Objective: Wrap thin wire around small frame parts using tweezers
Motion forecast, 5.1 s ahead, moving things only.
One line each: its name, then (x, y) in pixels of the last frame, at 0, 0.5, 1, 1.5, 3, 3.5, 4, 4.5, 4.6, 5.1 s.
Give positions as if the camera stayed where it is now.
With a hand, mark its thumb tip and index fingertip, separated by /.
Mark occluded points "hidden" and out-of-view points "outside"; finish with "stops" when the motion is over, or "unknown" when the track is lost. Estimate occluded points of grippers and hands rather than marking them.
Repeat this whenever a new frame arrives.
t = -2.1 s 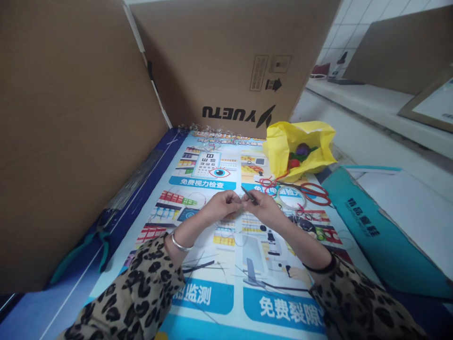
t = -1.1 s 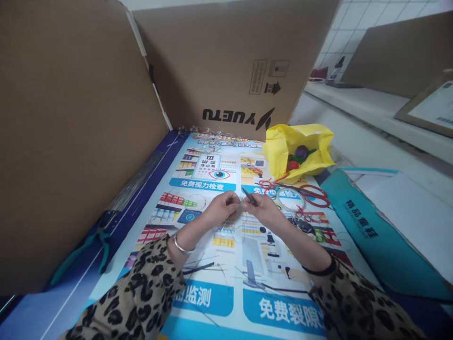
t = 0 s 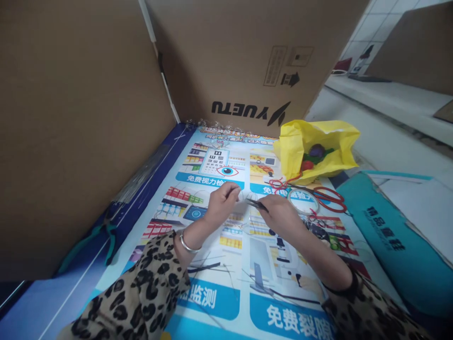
looped thin wire frame: (240, 202) (240, 202) (241, 203) (241, 201) (246, 205) stops
left hand: (239, 190)/(240, 192) (241, 193)/(243, 194) (242, 194)/(244, 194) (241, 193)/(242, 195) (249, 200)/(249, 204) stops
right hand: (260, 207)/(260, 207) (260, 209)/(258, 208) (261, 209)/(258, 206) (261, 207)/(262, 209) (272, 206)/(268, 204) (271, 205)/(267, 201) (271, 206)/(266, 202) (270, 206)/(266, 202) (270, 206)/(266, 203) (265, 208)/(266, 210)

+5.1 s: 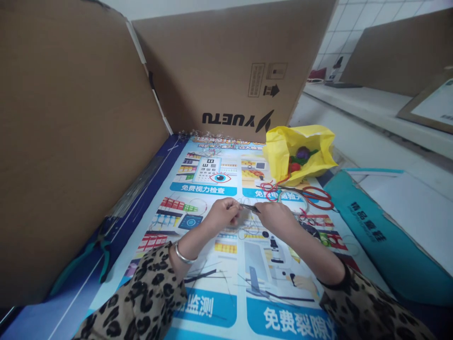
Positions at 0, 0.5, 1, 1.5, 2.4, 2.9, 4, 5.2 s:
left hand: (241, 207)/(241, 211) (241, 206)/(240, 210) (242, 212)/(239, 215) (242, 215)/(241, 220) (240, 214)/(239, 217) (239, 217)/(238, 221) (239, 211)/(235, 215) (239, 206)/(240, 211)

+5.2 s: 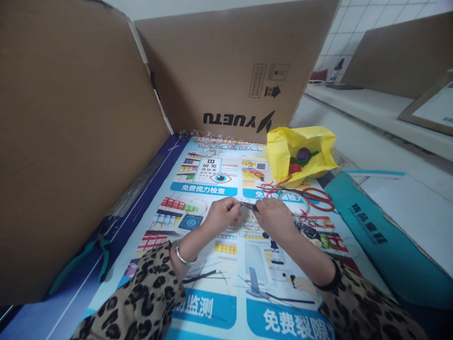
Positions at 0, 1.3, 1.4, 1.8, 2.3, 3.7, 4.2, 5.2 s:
black-nosed pliers with yellow handles: (253, 207) (255, 210) (256, 209) (254, 205) (252, 208) (251, 210) (238, 208) (237, 217)
looped thin wire frame: (240, 209) (241, 209) (241, 210) (239, 206) (240, 209) (225, 208) (226, 209) (228, 212)
left hand: (239, 207)/(241, 211) (241, 208)/(239, 211) (240, 207)/(240, 210) (238, 203)/(240, 207) (241, 209)/(239, 212) (224, 206)/(226, 199) (223, 209)/(226, 211) (224, 210)/(227, 212)
right hand: (256, 209)/(259, 209) (252, 211)/(257, 215) (253, 209)/(258, 214) (257, 207)/(259, 208) (256, 211)/(259, 212) (251, 213)/(255, 214) (237, 210)/(235, 210) (242, 218)/(234, 218)

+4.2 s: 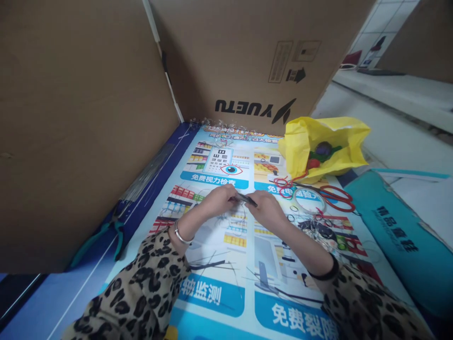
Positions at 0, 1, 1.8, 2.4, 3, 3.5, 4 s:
black-nosed pliers with yellow handles: (251, 201) (249, 211) (241, 239) stops
looped thin wire frame: (236, 201) (238, 205) (240, 203) (240, 203) (225, 207) (225, 210) (227, 212)
left hand: (233, 202)/(237, 203) (235, 202)/(238, 205) (238, 206)/(242, 208) (235, 202)/(239, 204) (210, 219)/(222, 211) (208, 230)/(221, 222) (211, 237)/(223, 225)
right hand: (248, 203)/(246, 203) (253, 212)/(245, 210) (255, 215)/(241, 207) (256, 210)/(243, 204) (250, 232)/(230, 226) (250, 231)/(232, 227) (253, 232)/(236, 226)

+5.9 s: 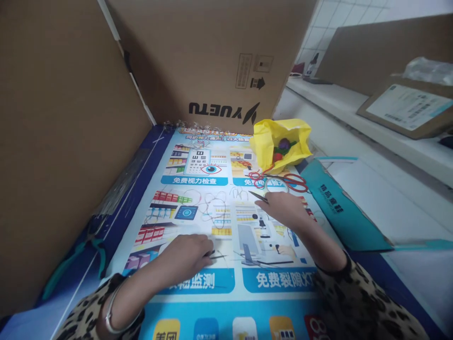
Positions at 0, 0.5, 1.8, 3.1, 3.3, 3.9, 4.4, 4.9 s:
black-nosed pliers with yellow handles: (263, 199) (250, 194) (255, 216) (326, 211) (313, 220) (308, 222) (295, 225) (301, 222)
small bent wire piece: hidden hidden (243, 218) (237, 187) (239, 186) (235, 189) stops
left hand: (212, 260)/(207, 258) (213, 256)/(207, 256) (242, 217)/(240, 219) (238, 186)/(235, 187) (241, 186)/(237, 185) (250, 210)/(245, 211) (241, 209)/(236, 206) (238, 206)/(233, 204)
right hand: (258, 201)/(268, 204) (253, 198)/(254, 198) (248, 230)/(247, 230) (318, 213)/(319, 219) (309, 222)/(309, 225) (308, 225)/(307, 225) (301, 229)/(295, 226) (304, 224)/(301, 223)

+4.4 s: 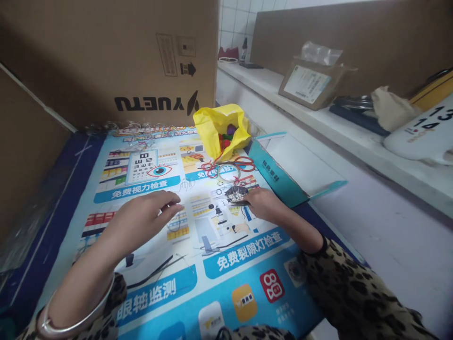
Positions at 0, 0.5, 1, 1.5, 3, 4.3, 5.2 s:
black-nosed pliers with yellow handles: (244, 203) (249, 199) (260, 190) (261, 190) (252, 198) (200, 188) (190, 190)
small thin wire loop: hidden hidden hidden hidden hidden (183, 201) (175, 195)
left hand: (181, 207)/(181, 205) (177, 205)/(177, 204) (179, 204)/(179, 207) (181, 204)/(180, 208) (182, 207)/(181, 210) (180, 200)/(181, 203) (172, 188)/(174, 193)
right hand: (251, 205)/(247, 204) (252, 200)/(250, 200) (256, 194)/(264, 198) (256, 193)/(259, 198) (255, 203)/(256, 203) (188, 201)/(190, 200) (178, 200)/(182, 201)

